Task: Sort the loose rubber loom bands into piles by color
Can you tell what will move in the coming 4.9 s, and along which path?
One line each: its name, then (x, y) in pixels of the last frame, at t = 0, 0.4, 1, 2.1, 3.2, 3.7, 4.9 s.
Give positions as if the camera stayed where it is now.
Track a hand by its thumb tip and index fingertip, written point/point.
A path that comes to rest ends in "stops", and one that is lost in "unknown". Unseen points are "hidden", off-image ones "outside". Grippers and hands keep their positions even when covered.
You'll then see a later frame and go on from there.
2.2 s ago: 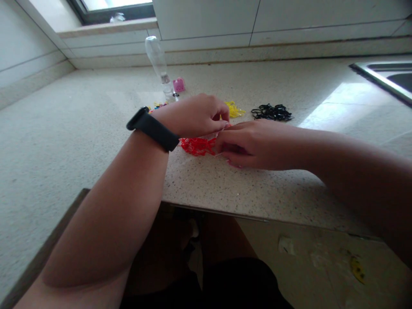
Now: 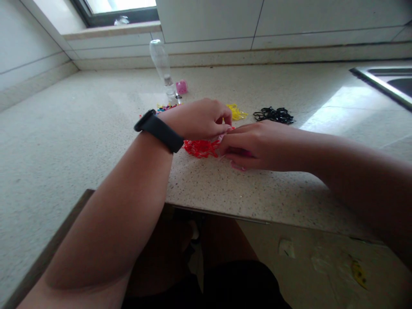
left hand: (228, 130)/(229, 132) (230, 128)/(231, 133) (229, 131)/(233, 135) (215, 126)/(216, 127) (217, 127)/(215, 129) stops
right hand: (232, 157)/(227, 158) (231, 155)/(229, 155) (227, 150)/(224, 155) (272, 101)/(271, 101) (277, 108)/(268, 111) (275, 111)/(266, 111) (263, 105)/(263, 108)

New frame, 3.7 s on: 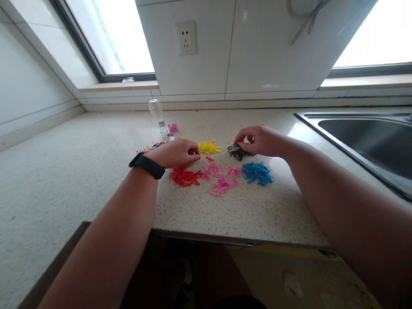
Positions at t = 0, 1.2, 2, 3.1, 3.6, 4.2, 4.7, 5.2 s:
left hand: (200, 157)/(197, 160) (200, 157)/(197, 159) (200, 156)/(198, 159) (193, 157)/(192, 159) (192, 151)/(190, 153) (188, 144)/(186, 147) (182, 138)/(181, 140) (184, 138)/(183, 141)
right hand: (242, 146)/(237, 145) (230, 143)/(232, 144) (221, 155)/(211, 146) (222, 151)/(214, 150) (219, 155)/(209, 153) (215, 152)/(201, 148) (207, 158)/(193, 152) (210, 169)/(207, 169)

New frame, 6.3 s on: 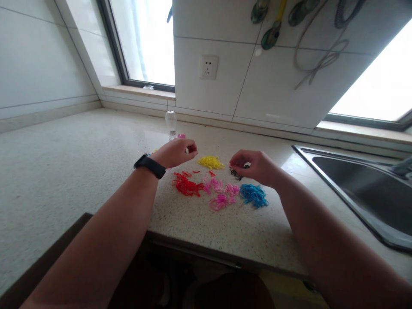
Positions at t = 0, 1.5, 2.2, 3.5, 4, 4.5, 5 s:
pink loom band: hidden (211, 161) (192, 134) (210, 152) stops
left hand: (196, 154)/(195, 155) (213, 161)/(211, 162) (190, 128)/(190, 131) (208, 151)/(208, 152) stops
right hand: (232, 169)/(231, 165) (230, 171)/(228, 170) (226, 174)/(226, 175) (228, 171)/(226, 175) (229, 181)/(226, 183) (213, 175)/(211, 176) (213, 175)/(211, 176)

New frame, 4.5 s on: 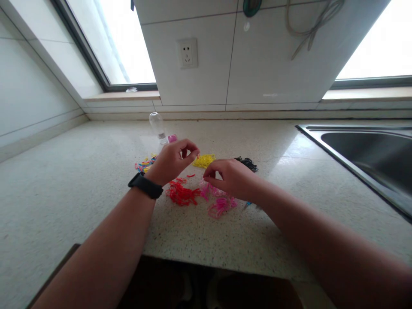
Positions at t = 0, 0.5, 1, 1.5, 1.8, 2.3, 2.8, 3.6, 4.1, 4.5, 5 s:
pink loom band: (198, 154) (198, 155) (197, 156) (196, 156) (197, 156) (196, 156) (196, 156) (196, 156) (196, 155) (211, 163) (212, 163)
left hand: (197, 153)/(197, 154) (196, 154)/(197, 154) (196, 154)/(196, 155) (195, 154)/(196, 155) (195, 154)/(195, 155) (195, 154)/(195, 155) (195, 154)/(194, 155) (194, 153)/(194, 155) (196, 153)/(195, 155) (210, 164)/(210, 164) (209, 165)/(208, 162)
right hand: (208, 178)/(206, 179) (208, 178)/(207, 179) (208, 178)/(208, 179) (211, 193)/(201, 189) (211, 195)/(209, 196) (205, 205)/(195, 201) (211, 195)/(209, 197) (211, 204)/(205, 191) (223, 171)/(218, 170) (210, 168)/(211, 168) (214, 166)/(215, 165)

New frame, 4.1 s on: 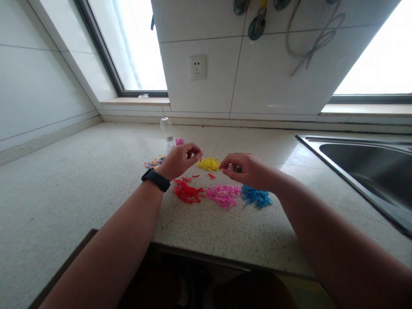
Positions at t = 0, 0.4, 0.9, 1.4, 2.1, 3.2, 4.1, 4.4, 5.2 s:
pink loom band: (202, 157) (215, 165) (216, 165) (221, 188) hidden hidden hidden hidden hidden
small bunch of mixed loom bands: hidden hidden hidden hidden (164, 159) (176, 152) (209, 164) (210, 165) (209, 162)
black loom band: hidden hidden hidden hidden hidden hidden (212, 165) (214, 166) (239, 150)
left hand: (202, 155)/(201, 157) (214, 165)/(214, 165) (213, 166)/(213, 164) (202, 163)/(202, 165) (164, 161)/(165, 159) (175, 152)/(174, 156) (212, 164)/(211, 167) (214, 163)/(209, 165) (212, 162)/(208, 163)
right hand: (225, 172)/(221, 171) (214, 169)/(215, 169) (218, 167)/(218, 166) (224, 187)/(223, 189) (226, 175)/(224, 177) (225, 175)/(223, 177) (217, 168)/(218, 169) (216, 168)/(217, 169) (243, 153)/(243, 154)

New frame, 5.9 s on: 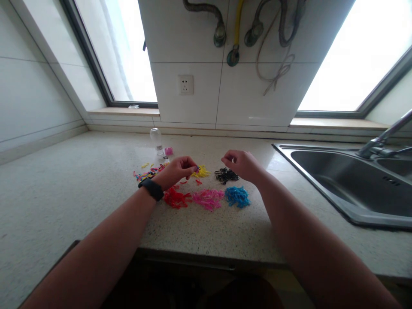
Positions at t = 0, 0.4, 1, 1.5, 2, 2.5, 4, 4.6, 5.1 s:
black loom band: hidden hidden hidden (202, 170) (204, 167) (203, 168) (223, 170) hidden hidden
right hand: (222, 160)/(224, 164) (202, 175)/(203, 172) (203, 175)/(204, 175) (203, 174)/(204, 173) (205, 170)/(207, 171) (203, 172)/(205, 174) (224, 169)/(229, 171) (203, 177)/(203, 175) (207, 169)/(208, 168)

